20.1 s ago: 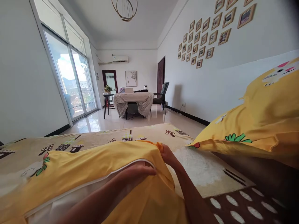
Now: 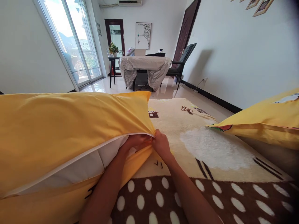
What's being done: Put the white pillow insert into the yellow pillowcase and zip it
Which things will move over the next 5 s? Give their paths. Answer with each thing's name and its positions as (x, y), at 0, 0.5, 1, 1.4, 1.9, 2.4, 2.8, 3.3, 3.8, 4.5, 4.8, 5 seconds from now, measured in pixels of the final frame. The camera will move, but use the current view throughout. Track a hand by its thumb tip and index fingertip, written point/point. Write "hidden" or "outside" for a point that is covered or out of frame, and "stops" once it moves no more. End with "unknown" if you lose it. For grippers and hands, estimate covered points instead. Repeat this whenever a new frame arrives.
yellow pillowcase: (75, 134) (73, 134) (71, 135) (69, 137) (71, 135) (72, 134) stops
white pillow insert: hidden (83, 166) (88, 164) (89, 163) (87, 162) (86, 162) (83, 162) (84, 161) (83, 161) (83, 160) (84, 160) (86, 160)
right hand: (154, 139)/(154, 137) (154, 138)/(151, 133) (152, 137)/(150, 133) (148, 137)/(150, 137) (147, 132)/(144, 131) (148, 135)/(147, 136) (151, 135)/(149, 134) (150, 136)/(148, 132) (149, 136)/(147, 136) (147, 135)/(146, 136) (145, 137)/(147, 140) (154, 131)/(153, 137)

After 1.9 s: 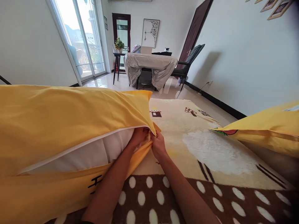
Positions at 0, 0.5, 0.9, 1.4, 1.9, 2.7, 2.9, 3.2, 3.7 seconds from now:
left hand: (148, 129)/(151, 129) (148, 131)/(152, 131) (149, 134)/(152, 134) (151, 135)/(155, 134) (150, 133)/(152, 135) (149, 133)/(153, 133) (151, 137)/(153, 136) (153, 134)/(154, 135) (150, 130)/(150, 128)
right hand: (150, 131)/(147, 129) (151, 133)/(150, 134) (154, 134)/(152, 133) (153, 134)/(151, 130) (152, 134)/(150, 134) (150, 133)/(149, 135) (148, 135)/(150, 138) (157, 130)/(156, 136) (153, 140)/(153, 143)

